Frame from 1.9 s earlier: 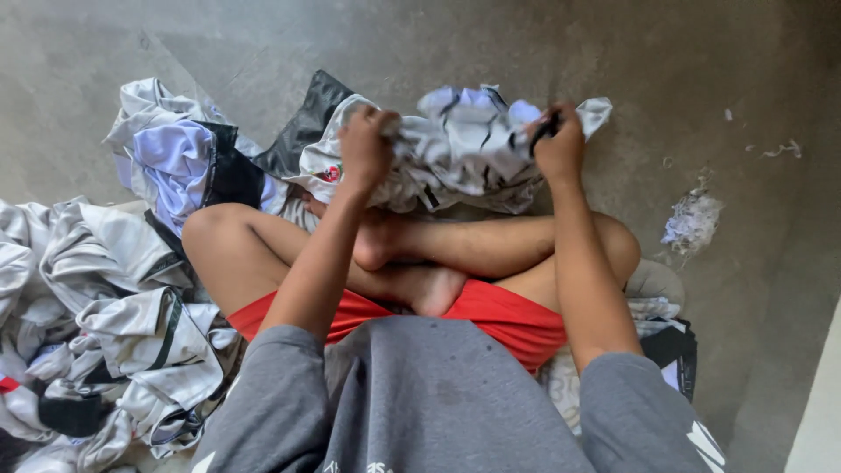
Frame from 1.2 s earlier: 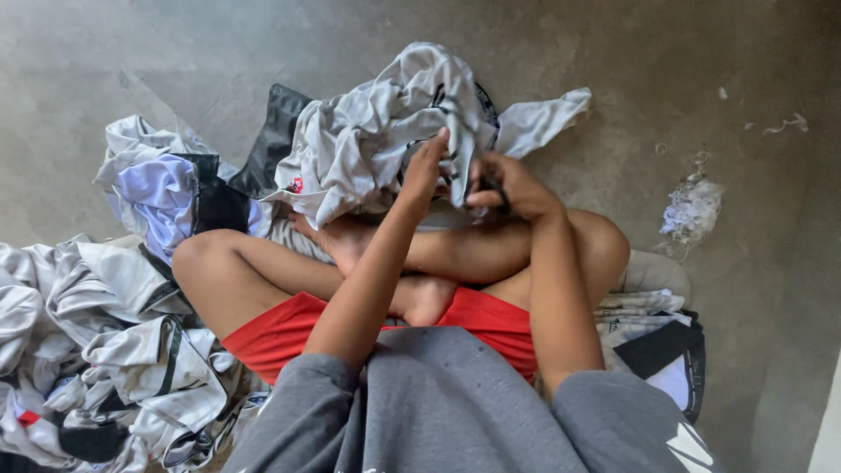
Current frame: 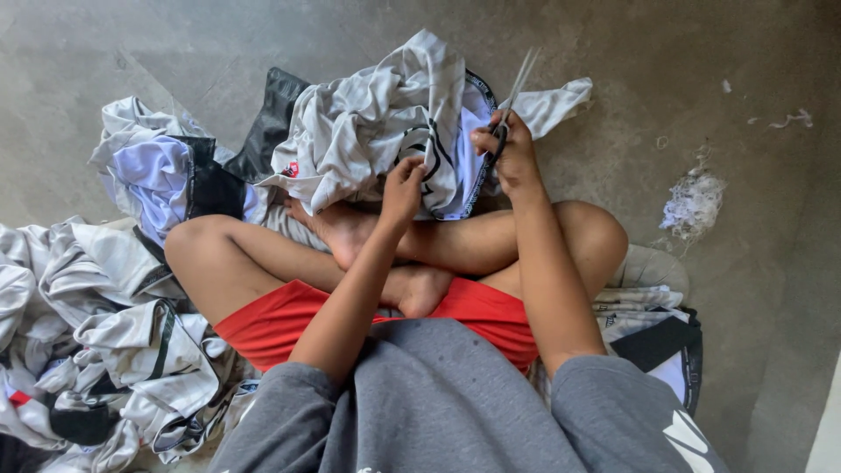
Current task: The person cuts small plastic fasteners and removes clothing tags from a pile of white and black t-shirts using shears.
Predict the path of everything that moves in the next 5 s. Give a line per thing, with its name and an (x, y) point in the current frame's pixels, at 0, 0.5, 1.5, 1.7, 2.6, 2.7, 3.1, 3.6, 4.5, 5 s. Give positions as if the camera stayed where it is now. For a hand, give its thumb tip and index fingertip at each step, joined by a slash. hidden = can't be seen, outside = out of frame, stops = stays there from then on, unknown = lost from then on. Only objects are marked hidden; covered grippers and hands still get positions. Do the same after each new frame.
black-handled scissors: (506, 112) (492, 127) (503, 118) (451, 176) (510, 120) (550, 104) (634, 158) (616, 176) (613, 181) (610, 183)
white polo shirt with black collar: (384, 131) (382, 135) (381, 140) (380, 139) (386, 143) (394, 145) (412, 143) (412, 143) (410, 69) (406, 63)
left hand: (421, 165)/(428, 160) (465, 216)/(468, 217) (418, 175)/(417, 172) (433, 153)/(429, 169) (453, 174)/(438, 150) (518, 171)/(498, 149) (611, 204)/(594, 188) (496, 193)/(514, 176) (278, 39)/(217, 9) (361, 154)/(313, 125)
right hand: (468, 134)/(490, 121) (469, 131)/(487, 122) (458, 144)/(482, 132) (420, 198)/(434, 173) (503, 131)/(524, 97) (547, 125)/(562, 95) (639, 180)/(651, 165) (627, 177)/(639, 166) (640, 55)/(691, 20) (428, 192)/(431, 151)

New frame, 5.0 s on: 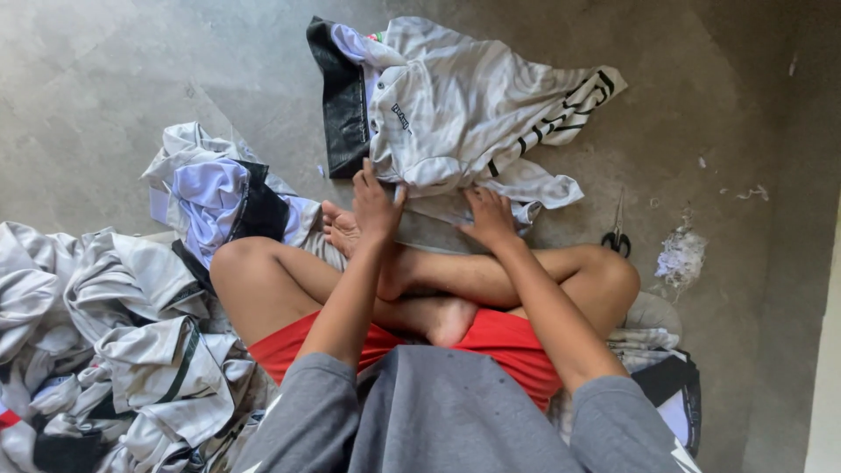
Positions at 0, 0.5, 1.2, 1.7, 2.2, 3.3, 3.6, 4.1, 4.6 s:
white polo shirt with black collar: (453, 116) (451, 135) (410, 180) (413, 183) (479, 200) (462, 211) (461, 205) (457, 199) (451, 199)
left hand: (405, 188)/(366, 159) (320, 161)/(320, 169) (365, 249)/(350, 277) (344, 229)/(336, 217) (426, 230)/(417, 221) (399, 189)/(398, 186) (406, 180)/(397, 188) (411, 173)/(403, 180) (412, 176)/(403, 185)
right hand: (460, 227)/(464, 191) (533, 191)/(532, 189) (462, 203)/(457, 174) (417, 184)/(416, 167) (475, 248)/(485, 234) (442, 203)/(442, 206) (430, 187)/(442, 203) (455, 162)/(462, 159) (455, 163)/(459, 161)

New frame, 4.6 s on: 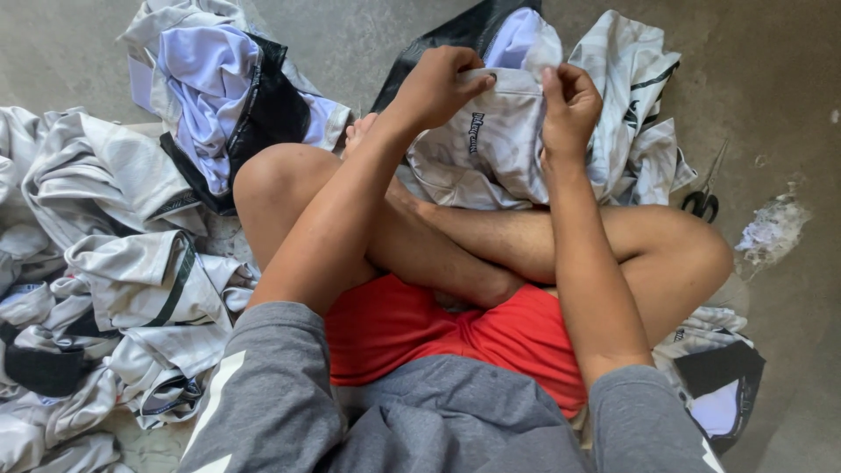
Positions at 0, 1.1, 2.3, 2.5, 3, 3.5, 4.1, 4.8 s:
white polo shirt with black collar: (532, 121) (544, 125) (555, 128) stops
left hand: (491, 79)/(476, 92) (484, 101)/(466, 111) (490, 97)/(469, 114) (492, 91)/(471, 110) (484, 97)/(478, 60) (485, 84)/(489, 93) (485, 69)/(487, 48) (477, 109)/(429, 112)
right hand: (549, 70)/(552, 68) (495, 100)/(509, 82) (540, 85)/(545, 70) (512, 101)/(509, 89) (508, 88)/(507, 95) (498, 98)/(493, 89) (498, 111)/(486, 113) (530, 87)/(516, 84)

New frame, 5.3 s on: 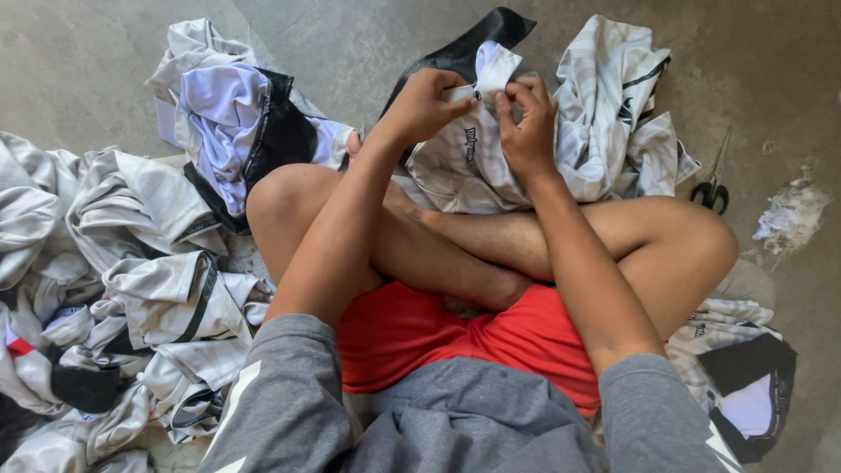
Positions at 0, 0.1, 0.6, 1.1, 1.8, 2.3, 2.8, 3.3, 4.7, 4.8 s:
left hand: (475, 100)/(455, 112) (477, 101)/(463, 113) (469, 112)/(453, 116) (468, 108)/(470, 100) (475, 112)/(471, 90) (491, 98)/(484, 104) (479, 95)/(480, 95) stops
right hand: (499, 95)/(500, 96) (491, 99)/(494, 98) (486, 104)/(482, 101) (486, 108)/(480, 99) (478, 118)/(489, 112) (482, 100)/(491, 100) (489, 100)/(486, 96) (489, 103)/(486, 102) (485, 103)/(483, 96) (482, 105)/(479, 103)

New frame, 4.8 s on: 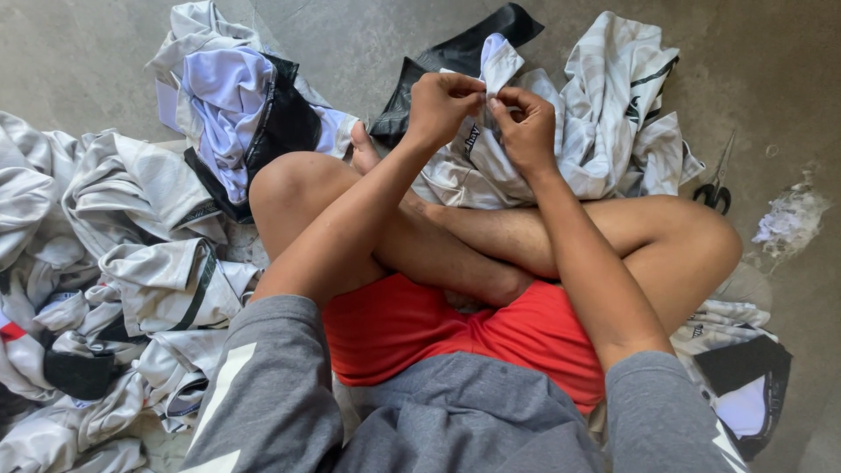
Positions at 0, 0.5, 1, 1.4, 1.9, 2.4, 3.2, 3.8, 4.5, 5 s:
left hand: (483, 97)/(485, 90) (490, 101)/(493, 96) (490, 99)/(492, 94) (489, 100)/(491, 94) (485, 99)/(488, 94) (492, 105)/(488, 91) (498, 111)/(493, 91) (485, 108)/(488, 87) (499, 88)/(482, 68) (481, 87)/(511, 105)
right hand: (491, 99)/(489, 96) (503, 95)/(502, 98) (501, 97)/(499, 93) (499, 98)/(496, 92) (495, 102)/(495, 91) (497, 106)/(493, 99) (496, 107)/(499, 100) (489, 110)/(490, 101) (492, 108)/(490, 97) (482, 110)/(506, 82)

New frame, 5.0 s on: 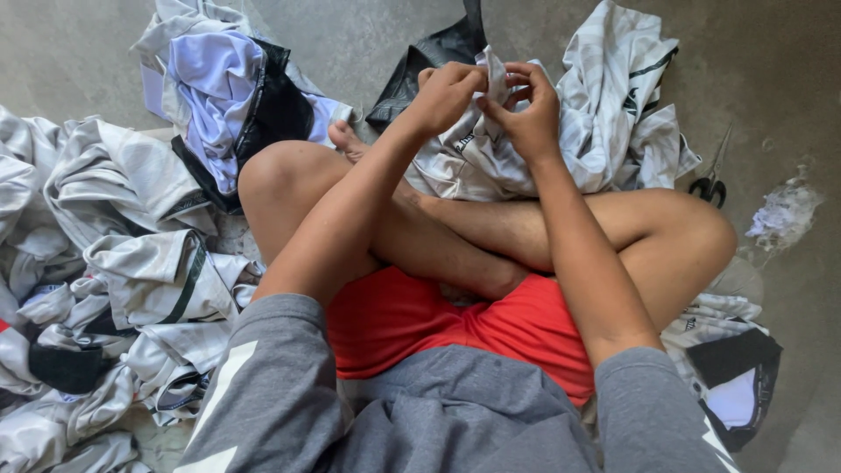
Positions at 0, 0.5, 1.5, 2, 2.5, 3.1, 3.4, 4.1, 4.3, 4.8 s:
left hand: (477, 75)/(507, 94) (466, 90)/(459, 89) (487, 85)/(472, 98) (485, 89)/(472, 98) (482, 95)/(485, 94) (478, 88)/(481, 87) (481, 95)/(481, 93) (480, 90)/(477, 97) (479, 88)/(479, 93) (481, 89)/(480, 88)
right hand: (477, 99)/(502, 70) (527, 73)/(524, 62) (508, 87)/(499, 81) (496, 82)/(500, 81) (494, 86)/(490, 81) (498, 90)/(486, 84) (486, 100)/(492, 91) (487, 95)/(488, 86) (475, 105)/(490, 82) (492, 91)/(490, 84)

